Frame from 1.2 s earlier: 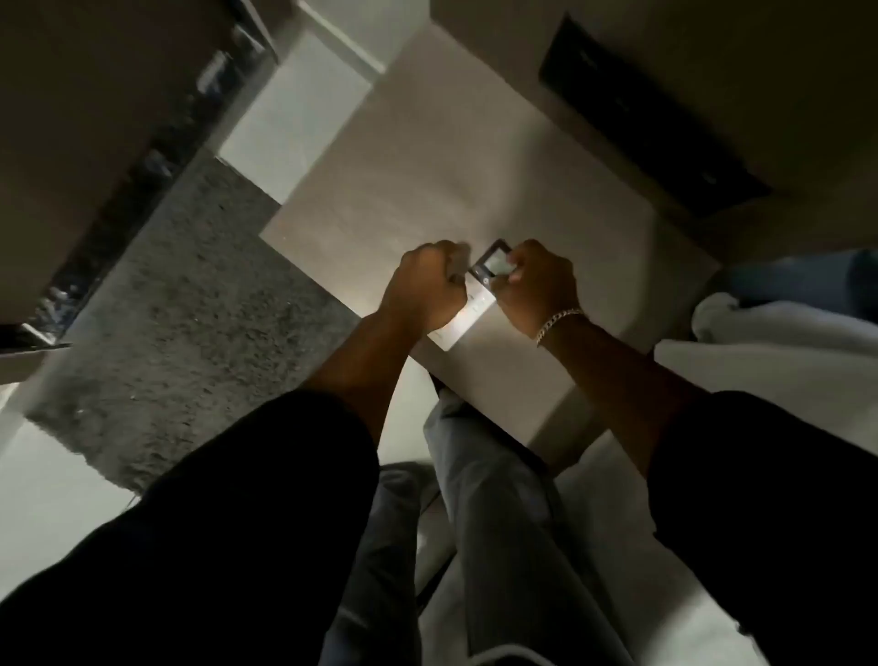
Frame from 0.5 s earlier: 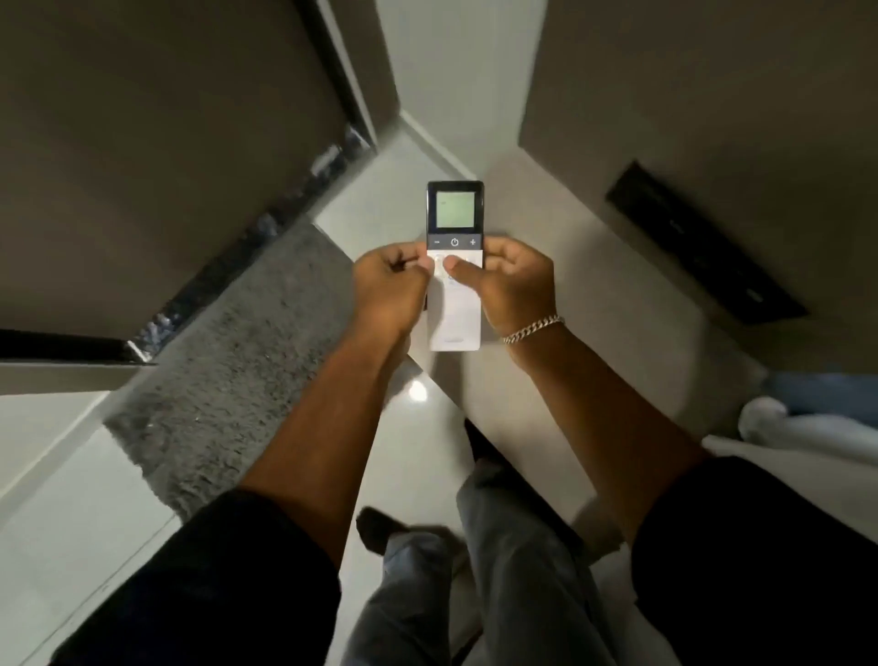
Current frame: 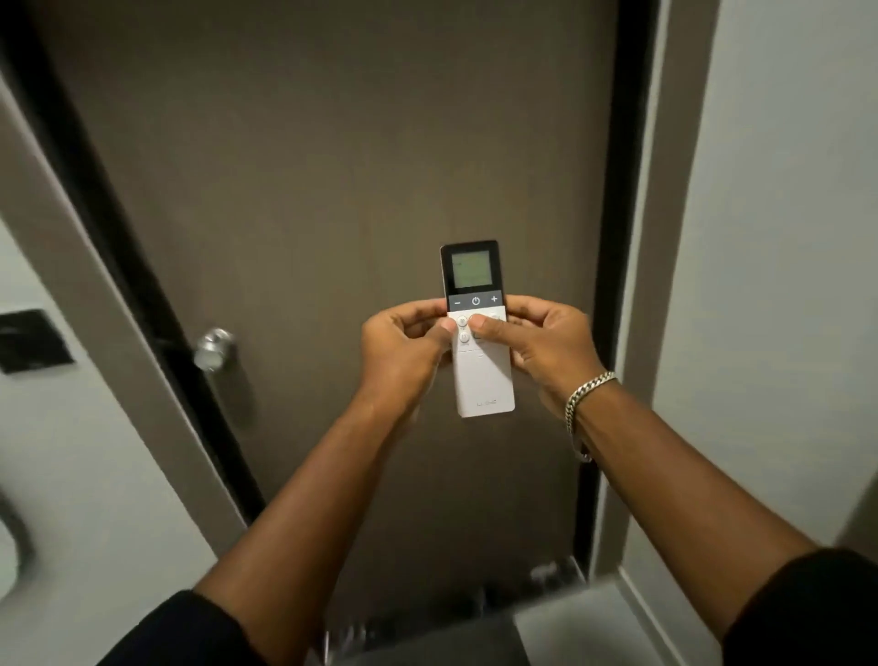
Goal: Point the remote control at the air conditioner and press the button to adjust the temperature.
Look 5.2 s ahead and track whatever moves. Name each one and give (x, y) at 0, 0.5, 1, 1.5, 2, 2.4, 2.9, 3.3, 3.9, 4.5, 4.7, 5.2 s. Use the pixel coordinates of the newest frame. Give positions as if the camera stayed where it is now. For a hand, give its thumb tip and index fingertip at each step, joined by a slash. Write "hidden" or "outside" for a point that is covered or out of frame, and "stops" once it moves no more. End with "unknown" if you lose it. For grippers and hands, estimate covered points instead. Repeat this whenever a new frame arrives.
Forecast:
white air conditioner remote control: (479, 328) outside outside outside outside outside outside outside outside outside outside outside
left hand: (454, 322)/(456, 307) outside outside outside outside outside unknown
right hand: (472, 331)/(481, 311) outside outside outside outside outside outside outside outside outside outside outside

